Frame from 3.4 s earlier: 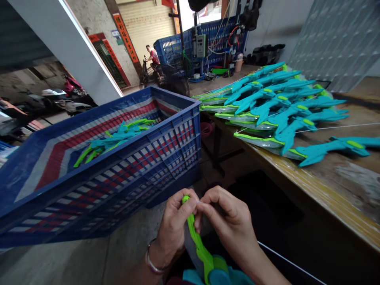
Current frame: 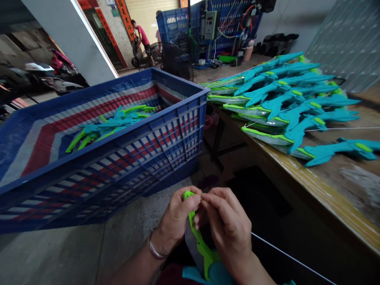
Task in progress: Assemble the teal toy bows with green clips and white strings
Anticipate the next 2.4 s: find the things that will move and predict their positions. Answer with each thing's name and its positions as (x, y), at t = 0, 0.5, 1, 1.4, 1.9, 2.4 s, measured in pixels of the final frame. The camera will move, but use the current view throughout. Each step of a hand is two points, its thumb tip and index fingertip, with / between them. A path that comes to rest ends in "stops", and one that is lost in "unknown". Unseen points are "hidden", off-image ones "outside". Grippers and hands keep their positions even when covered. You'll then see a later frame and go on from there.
teal and green toy bow: (216, 269) (218, 271) (218, 272) (219, 273) (221, 273) (230, 274)
white string: (275, 248) (280, 246) (286, 252) (279, 248) (278, 244) (294, 254)
right hand: (210, 201)/(201, 197) (209, 202)/(204, 201) (212, 201)/(203, 202) (208, 200)/(205, 204) (215, 197)/(212, 201) (215, 201)/(212, 208)

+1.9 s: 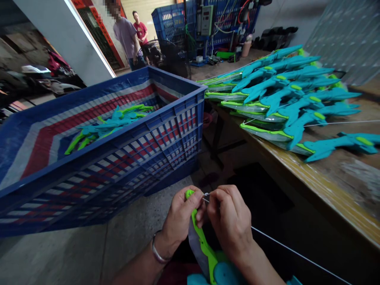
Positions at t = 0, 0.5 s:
teal and green toy bow: (221, 272) (230, 273)
white string: (278, 242) (293, 251)

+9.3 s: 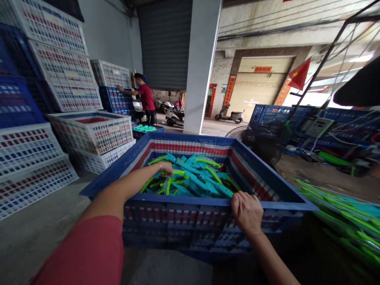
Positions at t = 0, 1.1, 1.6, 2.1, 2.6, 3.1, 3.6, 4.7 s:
teal and green toy bow: (199, 180) (219, 183) (347, 254) hidden hidden outside hidden hidden
left hand: (181, 165)/(177, 166) (120, 210)/(128, 196) outside/(188, 268) outside unknown
right hand: (234, 194)/(235, 204) outside outside unknown

